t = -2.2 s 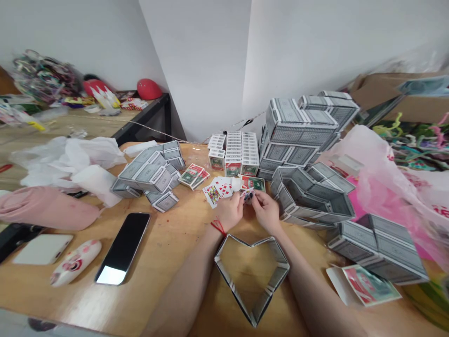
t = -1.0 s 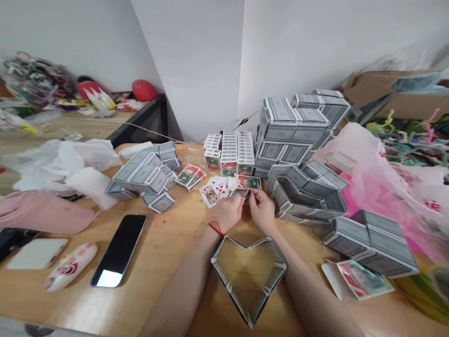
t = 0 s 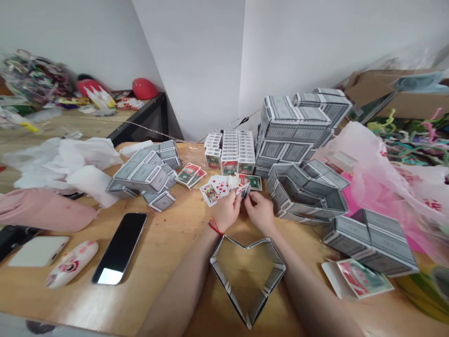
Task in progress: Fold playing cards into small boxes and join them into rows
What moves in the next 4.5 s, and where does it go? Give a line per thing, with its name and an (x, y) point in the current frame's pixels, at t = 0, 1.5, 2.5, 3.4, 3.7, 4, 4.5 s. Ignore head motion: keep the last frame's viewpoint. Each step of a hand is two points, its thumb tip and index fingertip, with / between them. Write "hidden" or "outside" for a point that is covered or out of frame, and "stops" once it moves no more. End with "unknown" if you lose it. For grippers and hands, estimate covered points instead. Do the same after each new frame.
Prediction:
creased playing cards with a picture face and grey patterned backs: (242, 192) (238, 192) (233, 195) (235, 196) (236, 196) (239, 196) (241, 195)
left hand: (240, 196)/(238, 194) (237, 192)/(235, 198) (232, 190)/(229, 200) (243, 195)/(241, 193) (240, 194)/(240, 194) (240, 196)/(243, 196) (231, 198)/(242, 193)
right hand: (247, 198)/(244, 199) (248, 199)/(246, 200) (242, 197)/(236, 196) (236, 202)/(236, 205) (245, 197)/(240, 197) (251, 200)/(242, 195) (252, 200)/(243, 193)

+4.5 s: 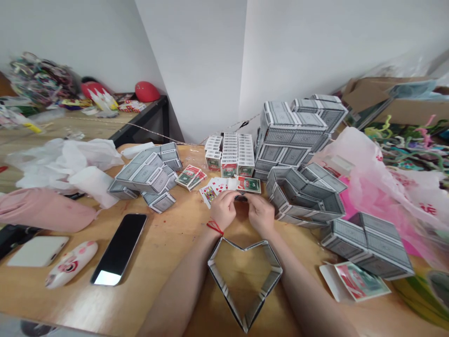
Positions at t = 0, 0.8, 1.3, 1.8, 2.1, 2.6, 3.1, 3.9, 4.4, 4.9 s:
left hand: (230, 200)/(241, 195) (232, 197)/(239, 195) (237, 198)/(240, 197) (239, 197)/(240, 197) (240, 197)/(239, 199) (243, 197)/(238, 201) (239, 196)/(242, 193) (229, 197)/(238, 193) (231, 199)/(240, 194) (238, 198)/(240, 198)

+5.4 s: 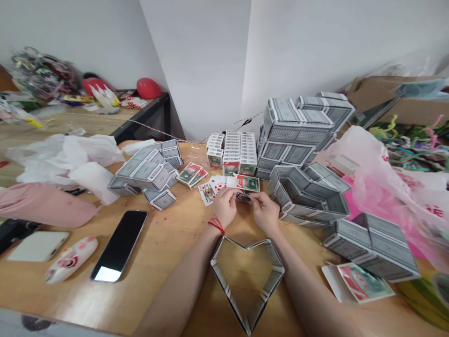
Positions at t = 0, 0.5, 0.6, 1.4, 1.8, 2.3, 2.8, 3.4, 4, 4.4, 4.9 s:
left hand: (234, 196)/(242, 194) (232, 194)/(236, 190) (237, 195)/(238, 193) (240, 195)/(240, 197) (239, 196)/(240, 195) (238, 199)/(241, 197) (233, 200)/(239, 195) (233, 192)/(233, 188) (236, 192)/(240, 186) (234, 194)/(238, 194) (237, 196)/(239, 196)
right hand: (253, 198)/(249, 198) (253, 197)/(249, 194) (251, 198)/(247, 194) (248, 200)/(244, 196) (251, 198)/(247, 195) (253, 197)/(250, 198) (253, 198)/(250, 198) (250, 196)/(250, 191) (244, 200)/(245, 205) (246, 199)/(254, 179) (247, 199)/(242, 195)

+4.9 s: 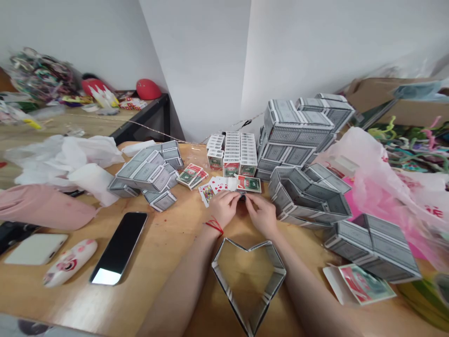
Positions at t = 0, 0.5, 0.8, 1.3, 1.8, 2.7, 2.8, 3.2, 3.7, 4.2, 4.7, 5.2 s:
left hand: (238, 197)/(240, 197) (241, 196)/(239, 198) (242, 195)/(241, 195) (241, 197)/(245, 195) (234, 198)/(243, 192) (232, 198)/(239, 181) (233, 196)/(237, 181) (234, 193)/(234, 184) (233, 193)/(235, 185) (234, 192)/(235, 187) stops
right hand: (248, 200)/(243, 196) (249, 203)/(244, 194) (249, 202)/(244, 193) (252, 200)/(246, 195) (255, 201)/(247, 196) (255, 199)/(249, 196) (257, 196)/(252, 194) (253, 193)/(251, 193) (250, 194)/(248, 190) stops

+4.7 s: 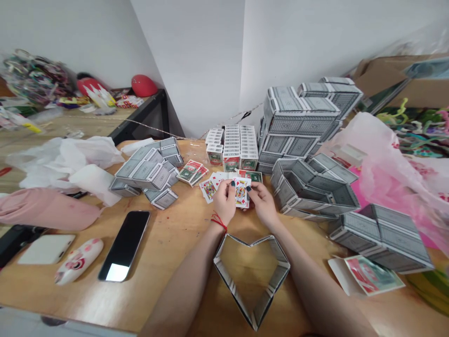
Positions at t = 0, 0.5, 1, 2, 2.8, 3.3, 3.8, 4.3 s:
creased playing cards with a picture face and grey patterned backs: (241, 193) (242, 193) (246, 190) stops
left hand: (233, 187)/(235, 184) (234, 187)/(236, 185) (249, 204)/(240, 174) (244, 206)/(240, 178) (244, 205)/(240, 179) (247, 209)/(240, 183) (247, 207)/(238, 183) (246, 206)/(237, 180)
right hand: (248, 190)/(247, 186) (250, 188)/(247, 186) (253, 188)/(252, 178) (253, 189)/(252, 178) (253, 189)/(252, 178) (255, 186)/(255, 176) stops

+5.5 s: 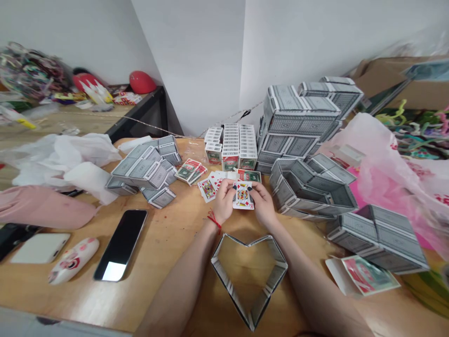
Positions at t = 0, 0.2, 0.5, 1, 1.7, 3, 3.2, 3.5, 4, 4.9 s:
right hand: (249, 191)/(246, 185) (250, 190)/(247, 186) (250, 192)/(248, 187) (251, 193)/(248, 191) (251, 192)/(250, 191) (245, 193)/(247, 197) (244, 193)/(246, 197) (243, 193)/(245, 197) (245, 193)/(246, 197) (249, 193)/(246, 191)

